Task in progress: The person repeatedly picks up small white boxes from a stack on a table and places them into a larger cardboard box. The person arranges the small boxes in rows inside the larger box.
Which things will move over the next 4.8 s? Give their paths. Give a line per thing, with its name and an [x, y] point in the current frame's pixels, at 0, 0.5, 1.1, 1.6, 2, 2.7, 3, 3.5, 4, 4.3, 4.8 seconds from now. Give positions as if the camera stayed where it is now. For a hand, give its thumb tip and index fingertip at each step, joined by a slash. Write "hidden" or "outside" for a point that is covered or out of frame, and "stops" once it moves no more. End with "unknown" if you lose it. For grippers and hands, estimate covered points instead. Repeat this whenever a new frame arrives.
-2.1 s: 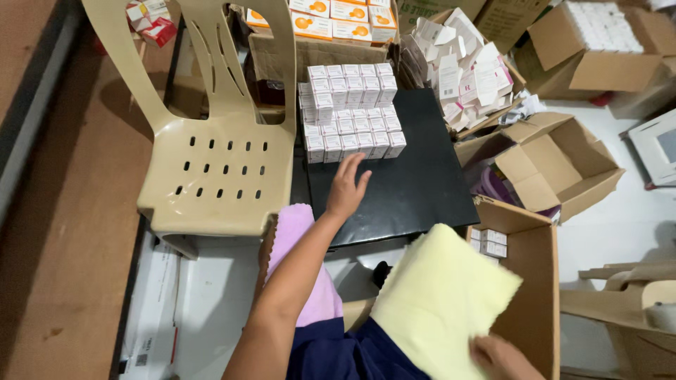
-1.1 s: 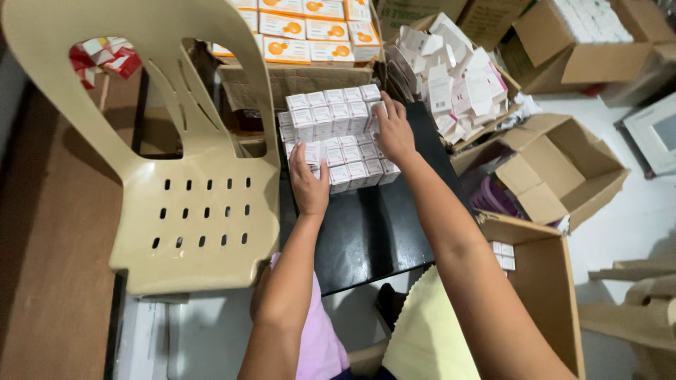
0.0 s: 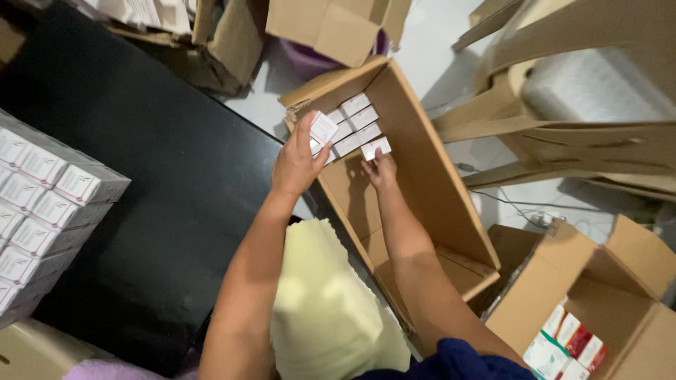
bundle of small white boxes: [322, 129] [325, 137] [339, 135] stops
bundle of small white boxes: [376, 149] [367, 136] [366, 146] hidden hidden hidden hidden hidden hidden hidden hidden
small white box: hidden hidden hidden [396, 204] [421, 211] [405, 193] [332, 139] [345, 148] [339, 148] [337, 148] [332, 151]
small white box: hidden hidden hidden hidden [388, 208] [388, 208] [388, 208] [388, 208] [378, 191] [355, 142] [345, 148]
left hand: [330, 150]/[313, 116] [331, 154]/[312, 120] [338, 161]/[310, 117] [340, 158]/[314, 119] [338, 157]/[317, 119] [343, 160]/[325, 125] [339, 160]/[319, 127] [339, 158]/[333, 139] [356, 149]/[352, 139] [343, 164]/[336, 157] [336, 168]/[334, 165]
right hand: [378, 145]/[376, 146] [368, 135]/[376, 126] [340, 138]/[347, 137] [332, 129]/[336, 130] [409, 217]/[418, 221] [394, 212]/[413, 216] [308, 159]/[326, 157] [349, 178]/[353, 172] [367, 195]/[384, 197] [344, 148]/[365, 144] [355, 163]/[366, 150]

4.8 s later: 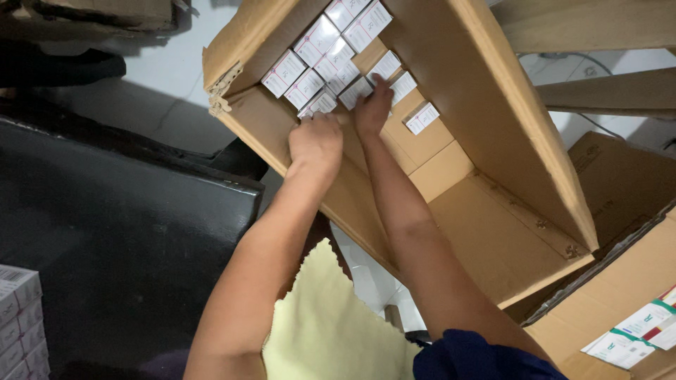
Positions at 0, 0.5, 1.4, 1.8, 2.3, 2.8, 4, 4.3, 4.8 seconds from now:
small white box: [318, 106] [318, 106] [317, 110] [316, 110] [317, 111] [308, 120] stops
small white box: [356, 92] [359, 97] [353, 84] [356, 79] [343, 81] stops
small white box: [386, 66] [386, 66] [386, 66] [386, 66] [379, 73] [368, 112] [347, 104] stops
small white box: [402, 88] [402, 88] [402, 88] [402, 88] [402, 88] [402, 88] [372, 68] [373, 61] [367, 61]
left hand: [330, 130]/[326, 124] [330, 131]/[326, 122] [331, 133]/[326, 123] [331, 133]/[326, 124] [331, 135]/[329, 122] [374, 127]/[337, 89] [356, 119]/[326, 77] stops
right hand: [362, 96]/[376, 72] [360, 118]/[351, 98] [342, 100]/[368, 80] [353, 96]/[372, 73] [364, 90]/[382, 65] [373, 141]/[381, 125] [370, 76]/[378, 75] [367, 67]/[379, 65] [411, 127]/[436, 134]

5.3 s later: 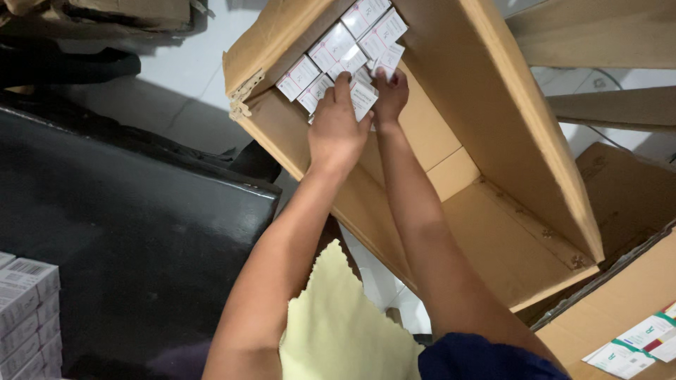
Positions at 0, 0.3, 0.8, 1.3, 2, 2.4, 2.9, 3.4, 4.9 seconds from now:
small white box: [362, 98] [357, 93] [331, 84] [364, 105] [388, 63] [382, 66] [382, 66] [382, 66] hidden
small white box: [379, 118] [378, 116] [366, 88] [364, 87] [362, 85] [362, 85] [362, 85] [362, 85] hidden
left hand: [371, 117]/[343, 74] [369, 110]/[339, 68] [354, 93]/[303, 58] [364, 104]/[358, 88] [359, 101]/[343, 71] [345, 90]/[323, 62] [342, 90]/[322, 62] [346, 89]/[323, 62] [271, 121]/[268, 84]
right hand: [381, 73]/[385, 72] [393, 101]/[406, 94] [359, 105]/[363, 103] [380, 121]/[366, 105] [399, 69]/[410, 56] [357, 96]/[366, 96] [349, 86]/[367, 90] [359, 96]/[361, 97] [380, 72]/[380, 59]

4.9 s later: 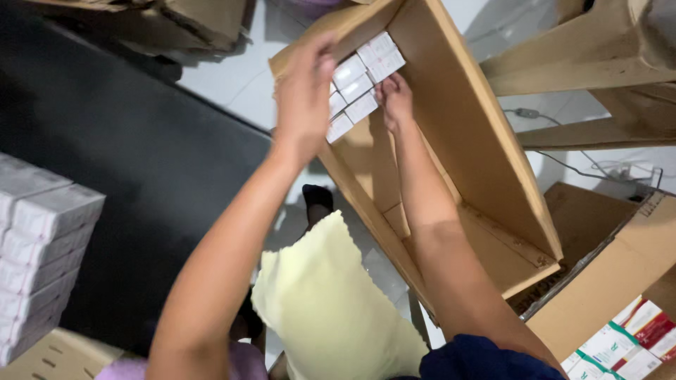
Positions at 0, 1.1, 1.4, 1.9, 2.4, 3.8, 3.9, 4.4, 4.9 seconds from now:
bundle of small white boxes: hidden outside outside outside [367, 134] [324, 150] [324, 150] hidden hidden
bundle of small white boxes: hidden outside outside outside [297, 186] [317, 133] [320, 134] hidden hidden
left hand: [327, 63]/[329, 38] outside outside outside [307, 179]/[288, 150] [306, 165]/[278, 126] [306, 164]/[278, 125] [298, 164]/[274, 129] [115, 300]/[75, 288]
right hand: [386, 81]/[386, 72] outside outside outside [368, 124]/[379, 119] [338, 120]/[346, 108] [337, 119]/[340, 111] [343, 114]/[356, 100] [119, 237]/[88, 223]

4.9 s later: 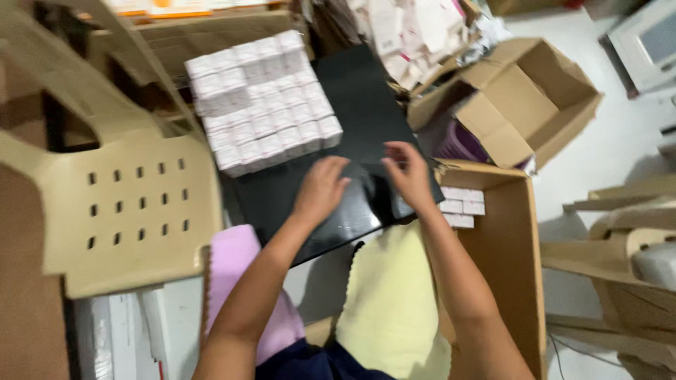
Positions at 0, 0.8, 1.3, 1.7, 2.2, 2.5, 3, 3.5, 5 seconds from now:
bundle of small white boxes: [330, 130] [335, 144] [329, 143] [509, 162] [431, 231] [428, 227] hidden hidden hidden
bundle of small white boxes: [309, 135] [312, 149] [312, 160] [456, 170] [470, 190] [468, 189] [470, 199] [453, 235] [445, 230]
left hand: [347, 183]/[344, 163] [314, 160]/[313, 137] [308, 174]/[307, 149] [445, 184]/[449, 158] [452, 204]/[465, 178] [453, 205]/[463, 177] [461, 214]/[472, 178] [469, 215]/[471, 175] [466, 210]/[467, 176]
right hand: [384, 160]/[387, 145] [347, 162]/[337, 132] [341, 158]/[337, 130] [521, 170]/[534, 168] [442, 231]/[444, 235] [430, 227]/[437, 228] [455, 217]/[475, 193] [452, 233]/[447, 239] [444, 235]/[451, 240]

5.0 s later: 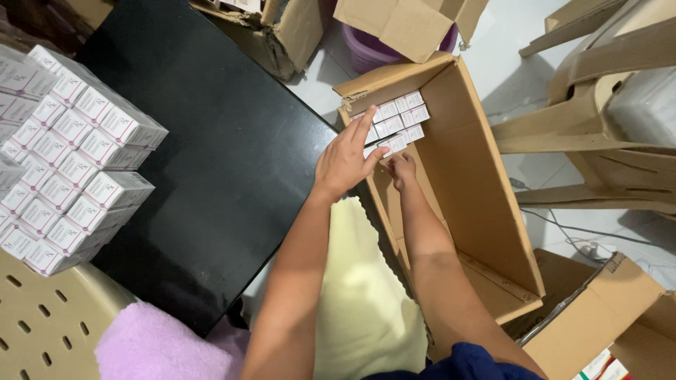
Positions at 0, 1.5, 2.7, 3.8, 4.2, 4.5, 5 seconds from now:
bundle of small white boxes: [116, 190] [201, 171] hidden [362, 174] [362, 174] [362, 174] hidden
bundle of small white boxes: [91, 215] [75, 249] [431, 135] [396, 158] [386, 159] [386, 159] hidden
left hand: [387, 150]/[372, 105] [83, 245]/[62, 232] [389, 162]/[403, 130] [399, 166]/[408, 136] [397, 163]/[403, 137] [382, 159]/[384, 133] [116, 260]/[65, 240]
right hand: [393, 152]/[403, 151] [214, 193]/[203, 155] [377, 168]/[375, 164] [390, 165]/[390, 165] [389, 169]/[397, 166] [399, 168]/[407, 159] [182, 226]/[156, 208]

